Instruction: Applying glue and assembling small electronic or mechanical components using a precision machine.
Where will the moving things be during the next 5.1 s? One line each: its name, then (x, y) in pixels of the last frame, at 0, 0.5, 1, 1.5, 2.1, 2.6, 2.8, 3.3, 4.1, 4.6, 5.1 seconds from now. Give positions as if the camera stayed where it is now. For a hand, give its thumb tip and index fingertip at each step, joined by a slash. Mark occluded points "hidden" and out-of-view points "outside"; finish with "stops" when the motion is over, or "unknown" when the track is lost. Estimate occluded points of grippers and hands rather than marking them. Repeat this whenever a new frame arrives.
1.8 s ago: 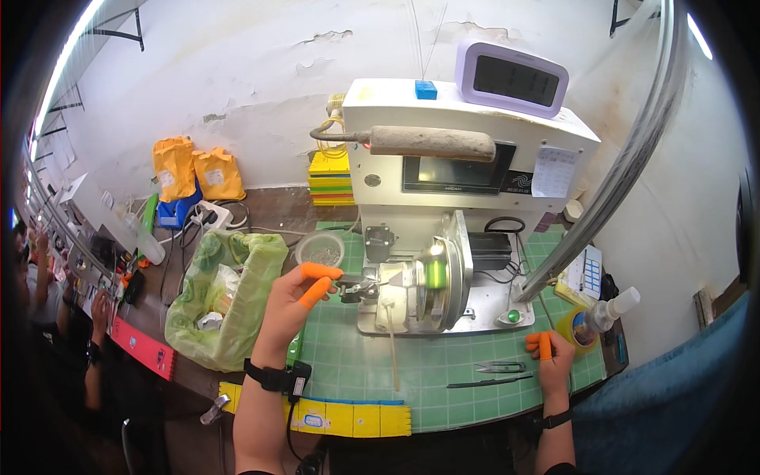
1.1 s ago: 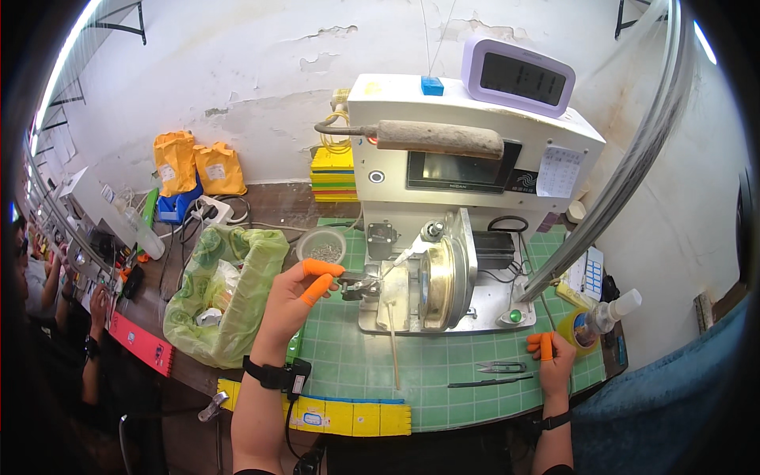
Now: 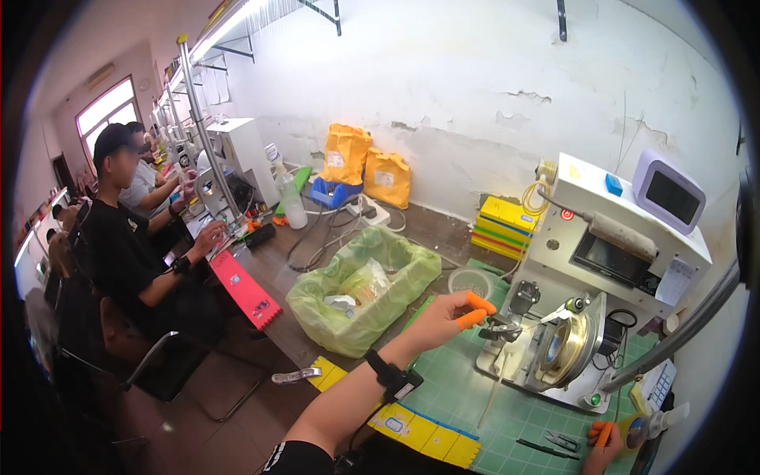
small metal thread snips: (562, 441) (562, 441) (562, 441) (562, 441) (560, 441) (530, 455) (524, 450) (537, 394) (537, 359) (540, 362) (517, 364)
left hand: (480, 316)/(490, 309) (479, 317)/(489, 311) (476, 310)/(484, 305) (499, 323)/(505, 316) (514, 329)/(516, 323) (530, 330)/(527, 325) (521, 331)/(516, 328) (523, 329)/(518, 327) (521, 328)/(516, 326) (524, 336)/(520, 330) (507, 332)/(509, 327)
right hand: (606, 425)/(597, 426) (606, 426)/(595, 430) (601, 428)/(592, 430) (575, 440)/(576, 428) (562, 449)/(563, 433) (530, 449)/(522, 452) (526, 434)/(513, 444) (549, 379)/(522, 398) (547, 361)/(537, 375) (546, 365)/(537, 380) (526, 361)/(505, 368)

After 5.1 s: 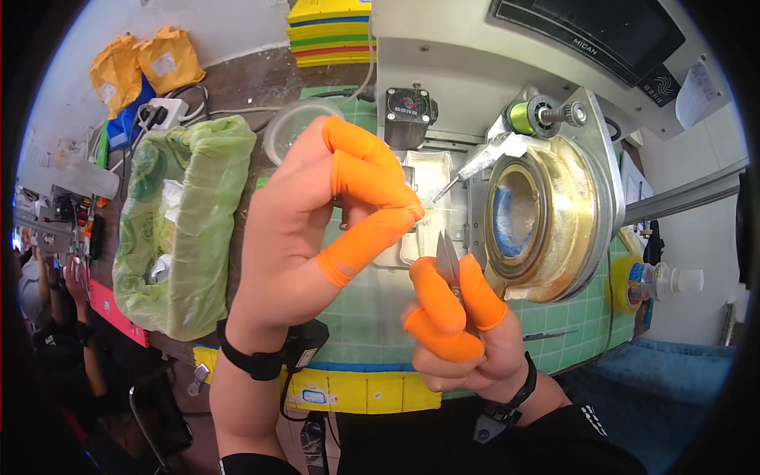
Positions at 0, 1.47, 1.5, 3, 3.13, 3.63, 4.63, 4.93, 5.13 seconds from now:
small metal thread snips: (448, 264) (434, 242) (434, 242) (569, 372) (556, 353) (555, 307) stops
left hand: (400, 227)/(400, 213) (401, 230)/(397, 215) (401, 230)/(397, 215) (386, 240)/(385, 227) (264, 268)/(264, 258) (265, 265)/(265, 258) (367, 227)/(385, 162) (357, 220)/(380, 154) (364, 222)/(386, 154)
right hand: (464, 257)/(425, 306) (460, 237)/(429, 284) (460, 238)/(428, 286) (574, 351)/(545, 355) (561, 329)/(544, 344) (553, 312)/(551, 301) (410, 315)/(397, 258) (403, 210)/(397, 193) (397, 217)/(394, 191)

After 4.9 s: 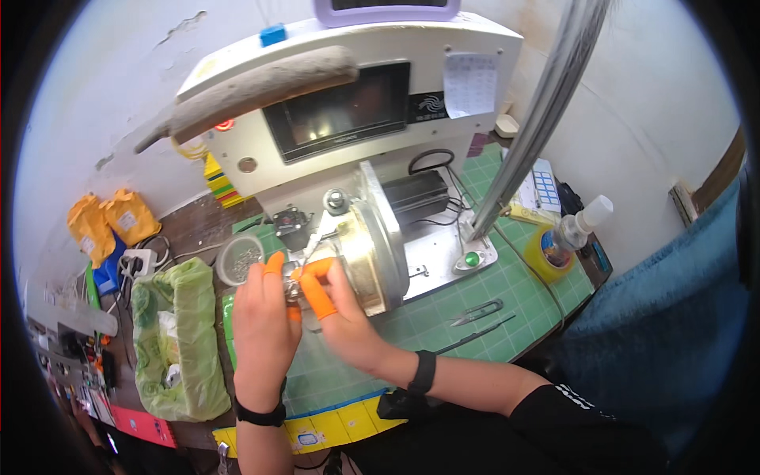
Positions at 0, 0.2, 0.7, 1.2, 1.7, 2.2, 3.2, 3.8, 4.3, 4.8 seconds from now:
white glue bottle with needle tip: (595, 213) (595, 213) (595, 213) (595, 213) (595, 213) (595, 213) (447, 197) (363, 238) (350, 241) (414, 296)
left hand: (288, 303)/(282, 258) (292, 303)/(285, 257) (285, 304)/(287, 269) (293, 287)/(284, 273) (305, 313)/(300, 302) (286, 307)/(278, 304) (317, 313)/(308, 309) (321, 315)/(311, 310) (319, 316)/(307, 310) (299, 322)/(284, 314)
right hand: (307, 287)/(303, 278) (306, 292)/(301, 277) (307, 283)/(305, 277) (312, 278)/(307, 272) (323, 300)/(318, 291) (401, 381)/(399, 388) (476, 203)/(426, 145) (335, 262)/(338, 195) (319, 272)/(322, 204) (414, 339)/(401, 287)

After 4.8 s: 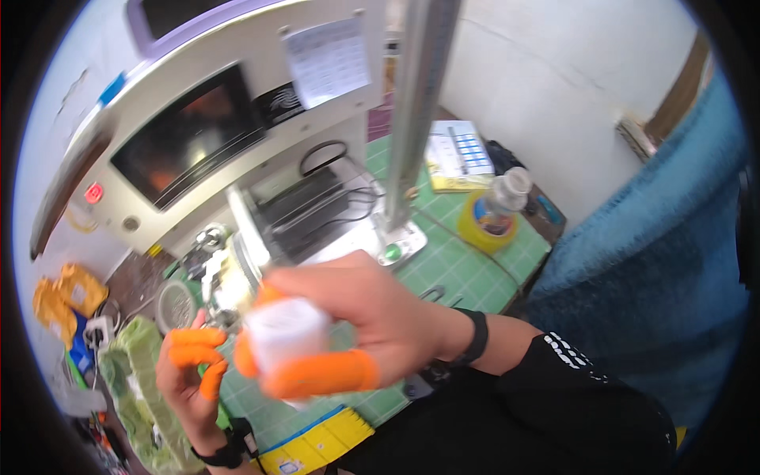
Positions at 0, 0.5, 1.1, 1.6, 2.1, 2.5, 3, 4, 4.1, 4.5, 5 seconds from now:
white glue bottle with needle tip: (289, 334) (560, 130) (528, 173) stops
long flat black tool: (456, 300) (456, 300) (456, 300) (406, 357) (397, 371) (118, 415) (189, 360) (243, 353) (248, 353) (419, 384) (424, 326)
left hand: (227, 360)/(212, 355) (219, 358)/(207, 353) (238, 355)/(228, 353) (242, 353)/(230, 349) (243, 351)/(228, 349) (242, 353)/(227, 350) (241, 354)/(229, 352) (239, 355)/(228, 353) (240, 355)/(229, 353) (245, 353)/(230, 351) (234, 354)/(221, 352)
right hand: (293, 385)/(278, 323) (560, 126)/(557, 118) (536, 218)/(536, 203) (442, 334)/(437, 326) (446, 353)/(426, 345) (318, 392)/(302, 331) (237, 361)/(233, 335) (246, 399)/(260, 342) (246, 401)/(262, 345) (422, 399)/(418, 373) (443, 323)/(440, 309)

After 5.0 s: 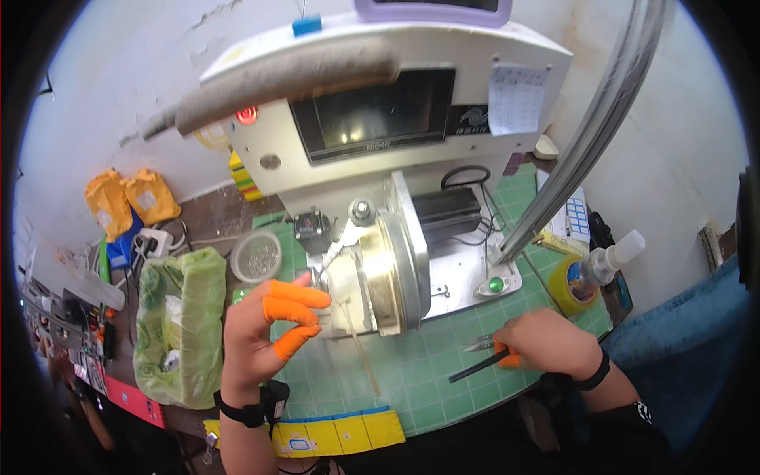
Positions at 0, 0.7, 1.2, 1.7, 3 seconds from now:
left hand: (320, 328)/(309, 321) (315, 322)/(308, 317) (304, 329)/(294, 323) (321, 317)/(316, 313) (151, 471)/(139, 459)
right hand: (506, 364)/(508, 350) (560, 294)/(571, 289) (530, 273)/(543, 241) (552, 257)/(558, 248) (466, 409)/(472, 394)

